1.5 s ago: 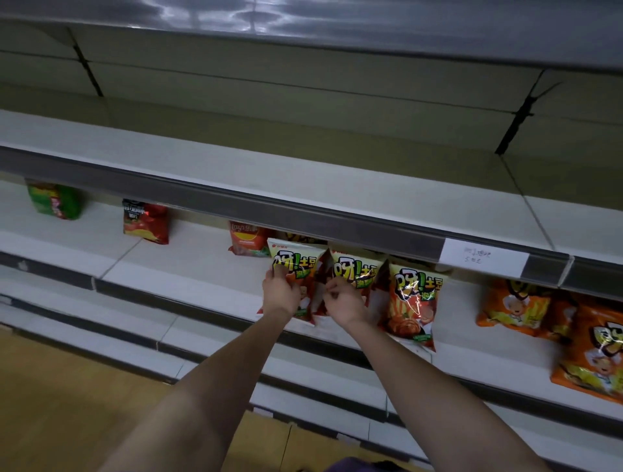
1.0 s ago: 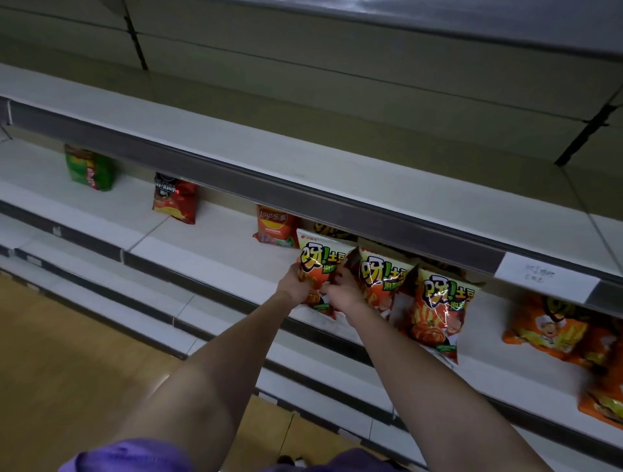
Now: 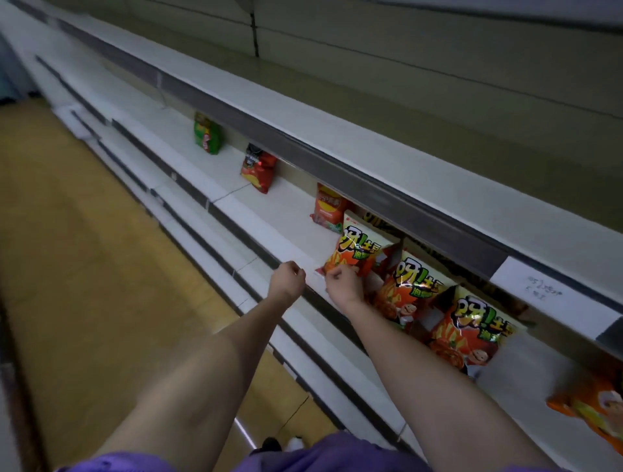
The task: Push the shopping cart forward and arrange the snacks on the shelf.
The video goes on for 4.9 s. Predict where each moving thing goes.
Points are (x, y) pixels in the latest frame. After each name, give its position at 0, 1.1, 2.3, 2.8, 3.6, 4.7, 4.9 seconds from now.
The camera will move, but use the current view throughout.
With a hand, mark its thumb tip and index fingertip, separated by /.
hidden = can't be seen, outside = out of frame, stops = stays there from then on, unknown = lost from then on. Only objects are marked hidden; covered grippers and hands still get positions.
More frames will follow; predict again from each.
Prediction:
left hand: (298, 273)/(301, 281) outside unknown
right hand: (328, 276)/(325, 280) outside outside unknown

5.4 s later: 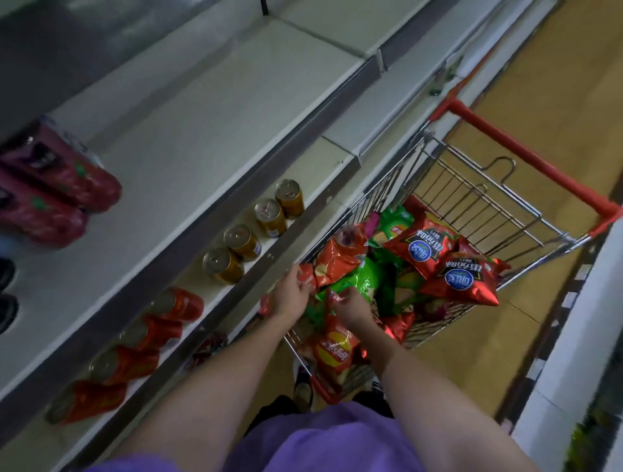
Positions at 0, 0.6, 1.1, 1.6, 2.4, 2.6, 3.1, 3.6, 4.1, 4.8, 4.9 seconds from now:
red Lay's chip bag: (290, 287) (296, 291) (294, 297) (315, 289) (342, 296) (350, 296) (387, 294) (499, 305) (604, 338) outside outside
left hand: (305, 281)/(304, 275) (304, 291)/(304, 270) (310, 281)/(307, 293) (330, 271)/(324, 279) (347, 252)/(346, 261) (360, 254)/(359, 261) (399, 258)/(393, 259) (526, 305)/(499, 279) outside/(604, 303) outside outside
right hand: (333, 300)/(340, 297) (320, 293)/(330, 288) (327, 298)/(339, 296) (342, 292)/(352, 286) (358, 280)/(367, 282) (351, 284)/(370, 287) (401, 294)/(428, 279) (529, 319)/(556, 304) outside outside outside

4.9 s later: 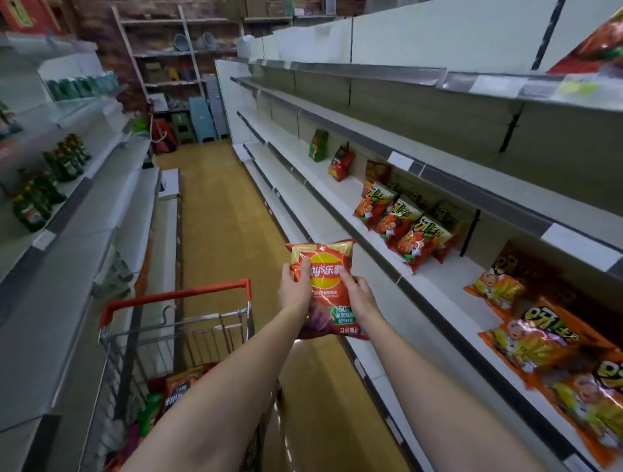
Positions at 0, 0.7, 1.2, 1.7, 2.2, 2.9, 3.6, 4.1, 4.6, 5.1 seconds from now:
red Lay's chip bag: (326, 288) (351, 229) (322, 194) (319, 177) (324, 171) (333, 169) (351, 179) (345, 174) (345, 174) hidden
left hand: (307, 257)/(298, 266) (342, 208)/(328, 220) (315, 182)/(311, 189) (309, 169)/(311, 177) (317, 162)/(319, 169) (336, 159)/(338, 164) (349, 176)/(353, 177) (323, 165)/(324, 165) (281, 160)/(282, 162) (199, 190)/(202, 192)
right hand: (338, 269)/(345, 277) (358, 213)/(360, 225) (329, 184)/(336, 195) (326, 171)/(333, 181) (334, 166)/(342, 176) (344, 166)/(353, 180) (361, 183)/(368, 192) (332, 166)/(331, 172) (288, 161)/(291, 163) (208, 184)/(209, 183)

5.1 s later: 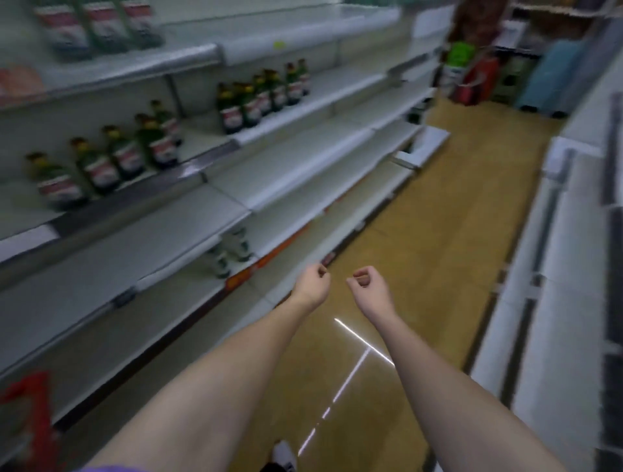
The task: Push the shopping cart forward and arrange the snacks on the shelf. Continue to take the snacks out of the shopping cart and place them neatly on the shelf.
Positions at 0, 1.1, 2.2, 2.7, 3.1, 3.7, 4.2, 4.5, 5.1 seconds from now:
metal shopping cart with red handle: (29, 418) (29, 418) outside (88, 450) (134, 396) (200, 345) (243, 316) (257, 308) (272, 306)
left hand: (325, 277)/(328, 281) outside outside (154, 421)/(142, 418) (183, 360)/(175, 369) (245, 299)/(243, 310) (291, 264)/(285, 269) (301, 246)/(302, 255) (322, 237)/(323, 236)
right hand: (347, 281)/(353, 279) outside (72, 467)/outside (150, 394)/(135, 418) (178, 347)/(165, 369) (238, 294)/(229, 312) (279, 260)/(273, 274) (296, 248)/(289, 261) (313, 232)/(309, 246)

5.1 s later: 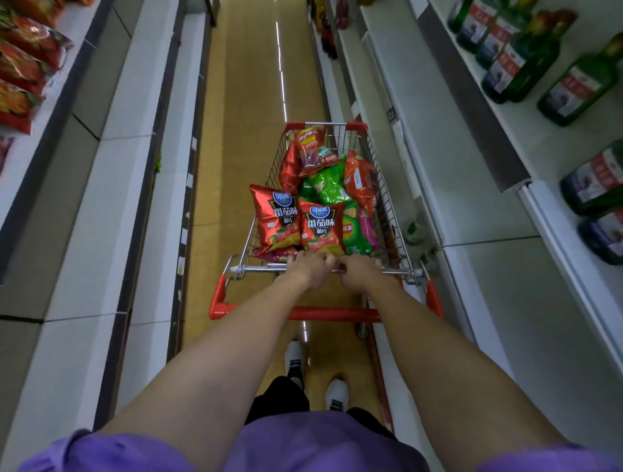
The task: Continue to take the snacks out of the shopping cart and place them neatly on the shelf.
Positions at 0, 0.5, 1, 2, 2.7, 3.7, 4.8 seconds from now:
red Lay's chip bag: (359, 182) (359, 182) (359, 182) (341, 149) (177, 140) outside outside
left hand: (319, 263)/(322, 270) (322, 225)/(317, 230) (332, 185)/(332, 188) (305, 166)/(306, 163) (167, 166)/(150, 150) outside outside
right hand: (341, 274)/(332, 261) (347, 237)/(343, 238) (352, 193)/(359, 180) (334, 143)/(335, 140) (176, 94)/(183, 102) outside outside

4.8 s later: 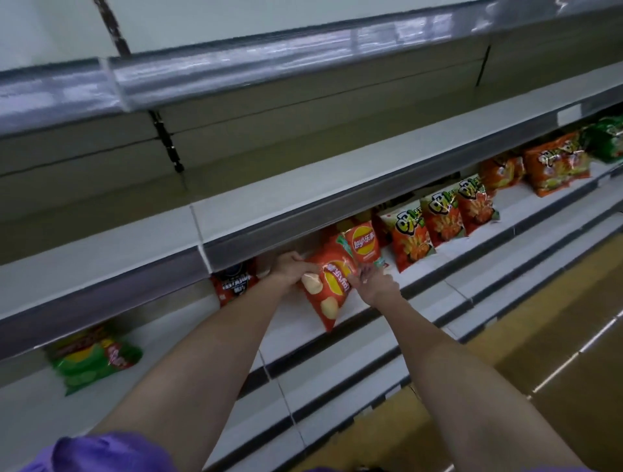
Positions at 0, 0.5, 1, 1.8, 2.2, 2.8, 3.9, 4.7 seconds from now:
red Lay's chip bag: (333, 279) (340, 270) (313, 281) (299, 270) (303, 269) (312, 274) (305, 256) (308, 253)
left hand: (323, 273)/(308, 264) (347, 280)/(322, 273) (321, 292)/(293, 276) (284, 268)/(268, 262) (294, 253)/(283, 258) (313, 279)/(288, 276) (309, 271)/(293, 263) (299, 277)/(306, 273)
right hand: (347, 272)/(371, 271) (340, 268)/(348, 257) (306, 264)/(324, 261) (306, 274)/(310, 291) (306, 284)/(295, 256) (316, 286)/(317, 271) (314, 256)/(317, 250) (311, 268)/(313, 270)

